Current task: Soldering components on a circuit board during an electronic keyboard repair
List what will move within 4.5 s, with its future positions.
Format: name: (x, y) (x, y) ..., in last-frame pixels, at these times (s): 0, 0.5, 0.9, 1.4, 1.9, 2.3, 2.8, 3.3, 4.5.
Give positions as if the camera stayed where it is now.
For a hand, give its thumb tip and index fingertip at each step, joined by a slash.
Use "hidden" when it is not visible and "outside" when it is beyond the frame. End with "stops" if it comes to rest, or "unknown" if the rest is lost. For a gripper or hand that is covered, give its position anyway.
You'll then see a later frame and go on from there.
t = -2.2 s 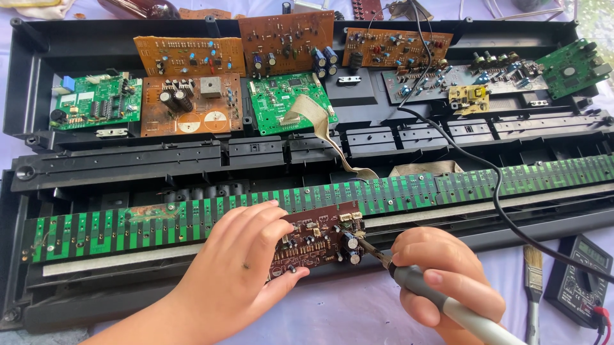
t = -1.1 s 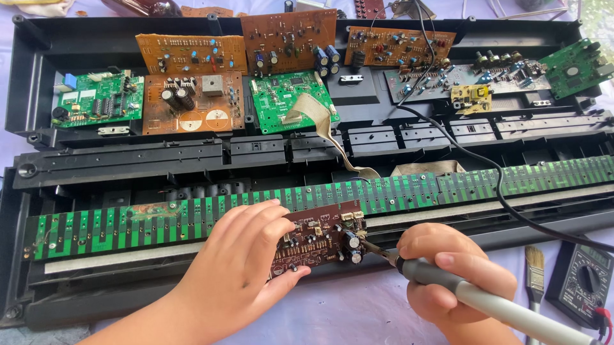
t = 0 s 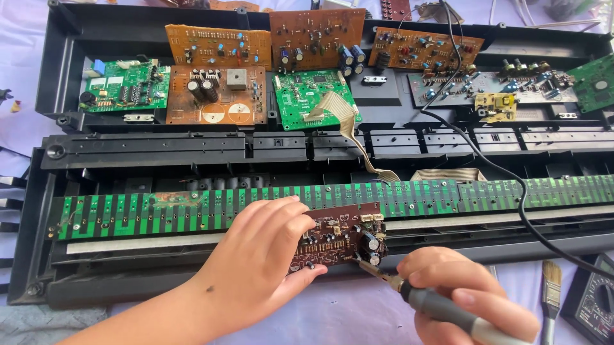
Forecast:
grey and white soldering iron: (441, 309) (416, 319) (415, 313) (420, 313) (391, 308) (390, 311) (392, 301) (426, 300) (423, 286)
left hand: (323, 271)/(309, 226) (322, 272)/(308, 226) (329, 291)/(311, 229) (325, 299)/(321, 235) (326, 291)/(318, 232) stops
right hand: (461, 333)/(467, 297) (412, 333)/(430, 311) (409, 318)/(430, 303) (415, 327)/(437, 303) (394, 334)/(390, 301) (398, 336)/(393, 303) (394, 321)/(390, 288) (446, 312)/(454, 287) (425, 282)/(431, 270)

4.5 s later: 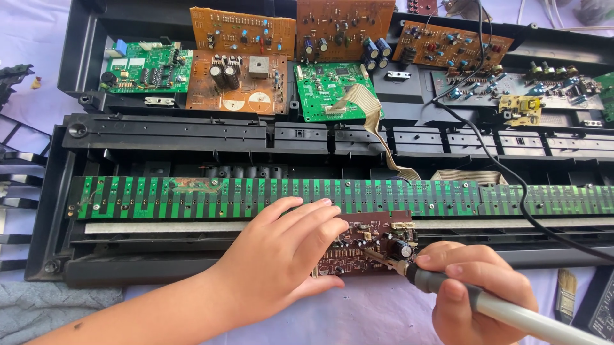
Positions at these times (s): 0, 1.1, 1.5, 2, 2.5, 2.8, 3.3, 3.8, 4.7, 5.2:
grey and white soldering iron: (449, 287) (470, 290) (468, 292) (468, 289) (468, 289) (472, 289) (467, 290) (463, 285) (452, 297) (436, 301)
right hand: (453, 283)/(457, 272) (489, 306)/(497, 284) (489, 307)/(493, 283) (485, 307)/(492, 279) (489, 311)/(491, 277) (495, 308)/(497, 276) (489, 319)/(495, 281) (482, 312)/(493, 273) (473, 333)/(480, 289) (444, 326)/(459, 301)

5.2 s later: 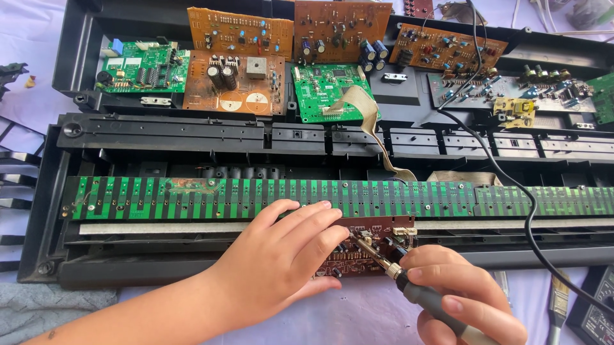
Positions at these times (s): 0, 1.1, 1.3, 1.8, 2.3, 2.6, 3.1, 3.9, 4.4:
grey and white soldering iron: (432, 302) (408, 291) (413, 296) (407, 299) (412, 296) (416, 297) (414, 298) (418, 291) (430, 280)
right hand: (440, 326)/(454, 302) (412, 317)/(415, 283) (419, 319)/(419, 287) (408, 326)/(407, 292) (415, 325)/(414, 292) (414, 316)/(414, 284) (406, 316)/(406, 284) (417, 308)/(412, 276) (429, 295)/(423, 262)

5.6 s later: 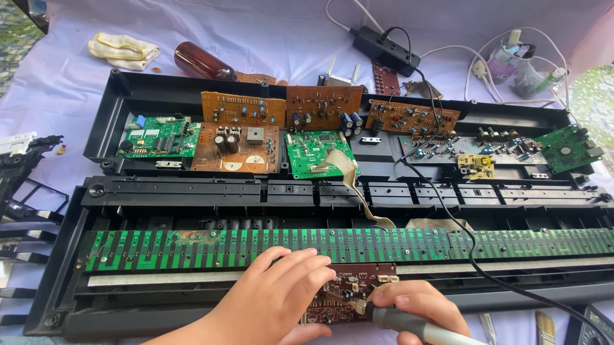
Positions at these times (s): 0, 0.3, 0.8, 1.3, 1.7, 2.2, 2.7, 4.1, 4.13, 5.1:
grey and white soldering iron: (401, 321) (394, 328) (399, 327) (392, 334) (385, 338) (406, 328) (414, 330) (396, 339) (396, 339) outside
right hand: (407, 338)/(399, 302) (391, 342)/(389, 311) (403, 343)/(397, 312) outside/(388, 319) outside/(394, 335) outside/(408, 311) outside/(423, 313) outside/(390, 326) outside/(390, 326) outside

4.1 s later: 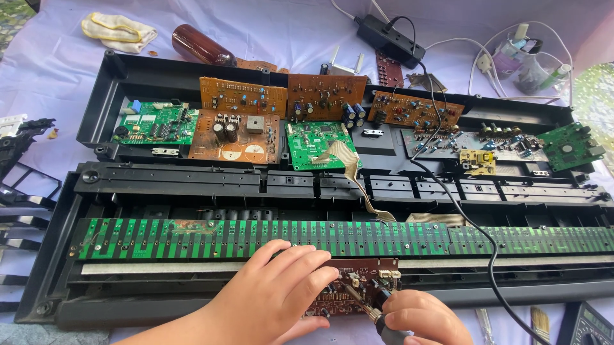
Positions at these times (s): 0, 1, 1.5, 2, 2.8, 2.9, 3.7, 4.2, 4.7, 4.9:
grey and white soldering iron: (393, 334) (389, 343) outside outside (397, 343) (399, 344) outside outside outside outside
right hand: (408, 342)/(388, 320) outside outside/(375, 334) outside/(384, 334) outside/(424, 321) outside/(427, 323) outside/(421, 330) outside/(410, 336) outside/(410, 333) outside/(421, 331)

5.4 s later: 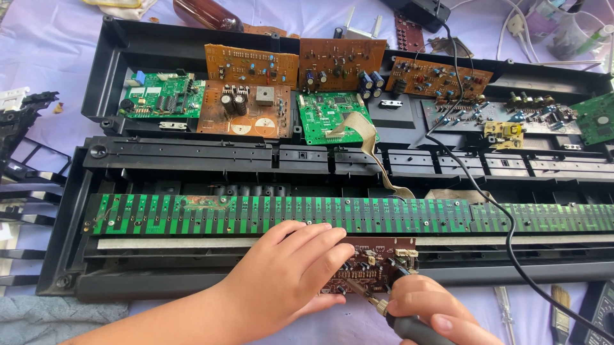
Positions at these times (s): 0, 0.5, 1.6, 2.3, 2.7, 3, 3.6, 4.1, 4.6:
grey and white soldering iron: (415, 331) (425, 324) (413, 322) (418, 324) (420, 322) (424, 321) (421, 316) (400, 315) (414, 310)
right hand: (418, 344)/(435, 321) (412, 335)/(437, 311) (397, 332)/(415, 311) (397, 332)/(415, 308) (401, 325)/(419, 304) (411, 329)/(425, 299) (408, 329)/(421, 294) (382, 329)/(389, 295) (396, 313)/(405, 289)

